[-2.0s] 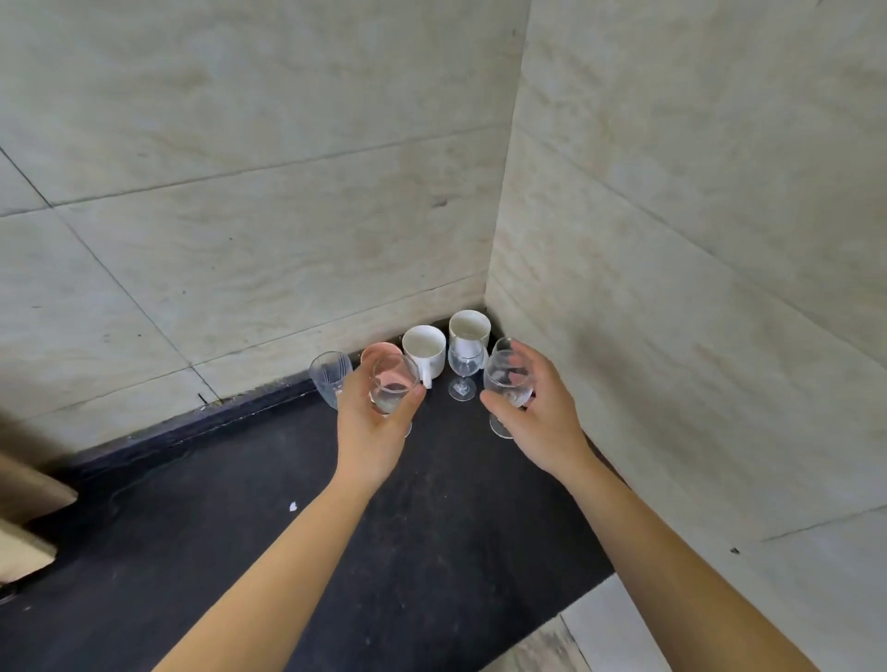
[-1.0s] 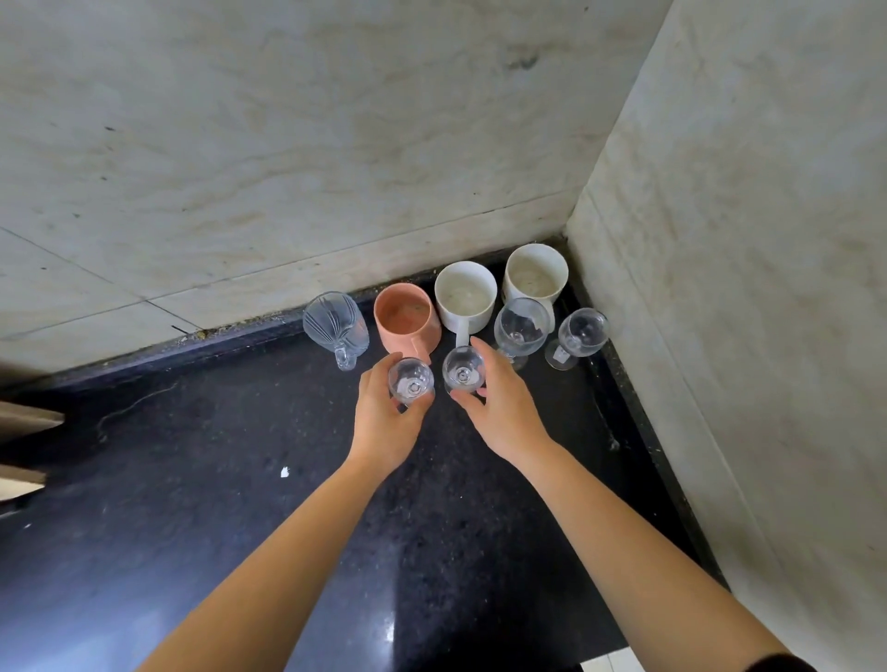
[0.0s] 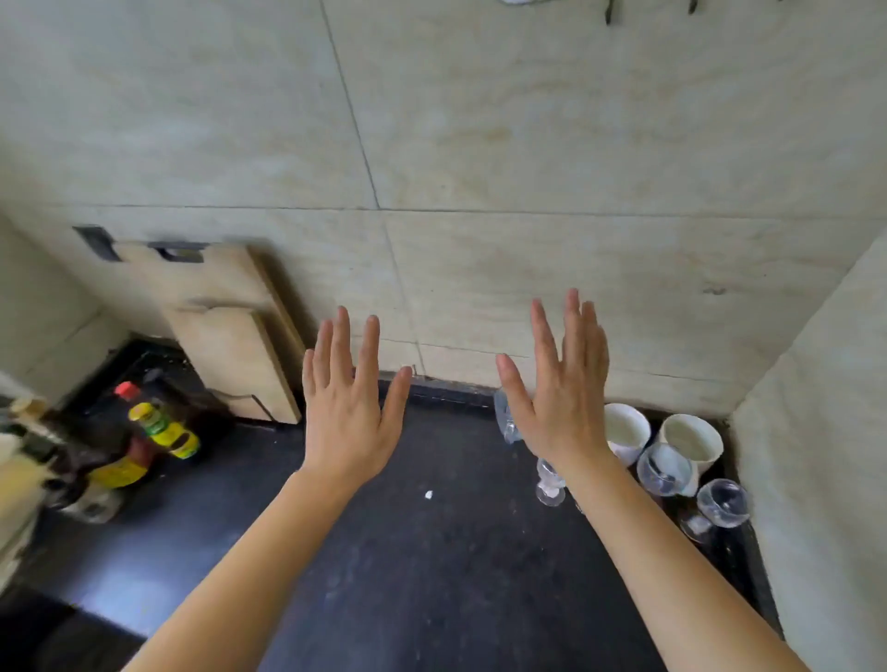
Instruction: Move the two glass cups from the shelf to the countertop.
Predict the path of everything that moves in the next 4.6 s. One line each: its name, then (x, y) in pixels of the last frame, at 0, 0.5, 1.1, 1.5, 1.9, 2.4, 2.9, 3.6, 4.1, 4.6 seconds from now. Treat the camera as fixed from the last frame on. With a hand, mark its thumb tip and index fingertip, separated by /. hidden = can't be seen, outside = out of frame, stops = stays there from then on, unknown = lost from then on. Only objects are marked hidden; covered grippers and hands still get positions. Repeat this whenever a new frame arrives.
left hand: (410, 368)/(380, 320) outside unknown
right hand: (515, 352)/(545, 302) outside unknown

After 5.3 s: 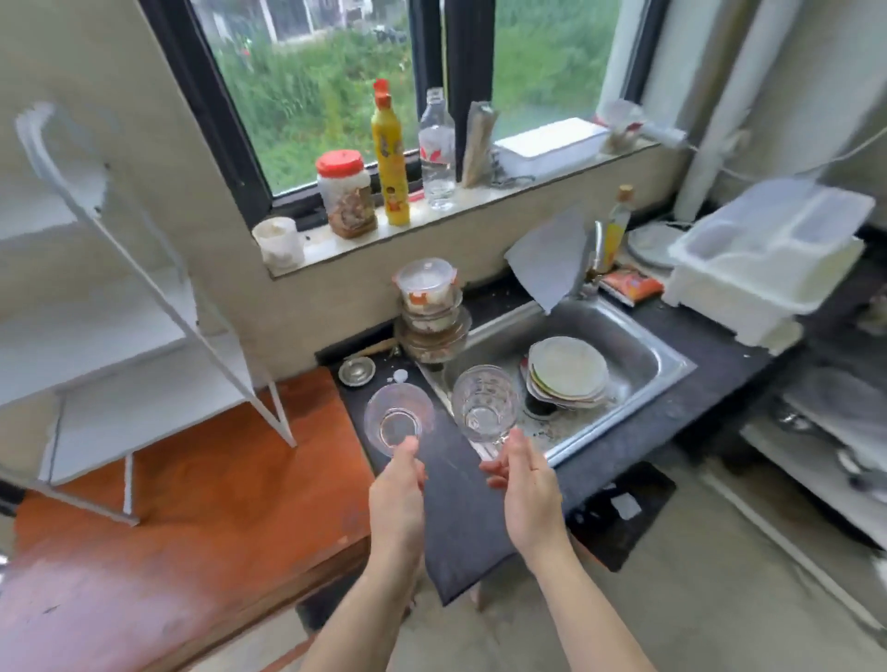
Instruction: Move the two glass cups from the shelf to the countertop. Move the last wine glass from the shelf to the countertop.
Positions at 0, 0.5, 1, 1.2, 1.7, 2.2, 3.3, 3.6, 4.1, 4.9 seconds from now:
smooth clear glass cup with handle: (399, 420) outside outside outside outside outside outside outside outside hidden
patterned glass cup with handle: (486, 403) outside outside outside outside outside outside outside outside hidden
left hand: (405, 440)/(409, 479) outside outside outside outside outside outside outside outside outside
right hand: (509, 430)/(487, 466) outside outside outside outside outside outside outside outside outside

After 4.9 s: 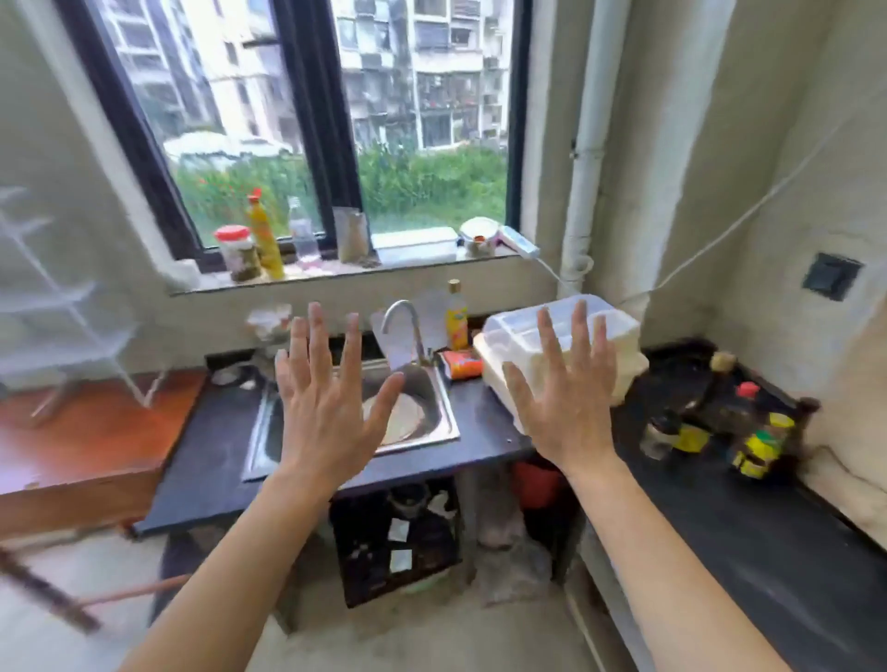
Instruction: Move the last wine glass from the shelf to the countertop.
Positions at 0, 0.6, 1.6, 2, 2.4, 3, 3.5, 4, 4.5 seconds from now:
clear wine glass: hidden outside outside outside outside (20, 176) (321, 272) (702, 477) outside
left hand: (403, 379)/(362, 323) (23, 360)/outside outside outside outside outside (245, 273)/(255, 249) (582, 392)/(602, 364) outside
right hand: (521, 366)/(552, 318) (123, 342)/(132, 293) outside outside outside outside/(23, 135) (279, 255)/(330, 226) (647, 426)/(745, 433) unknown

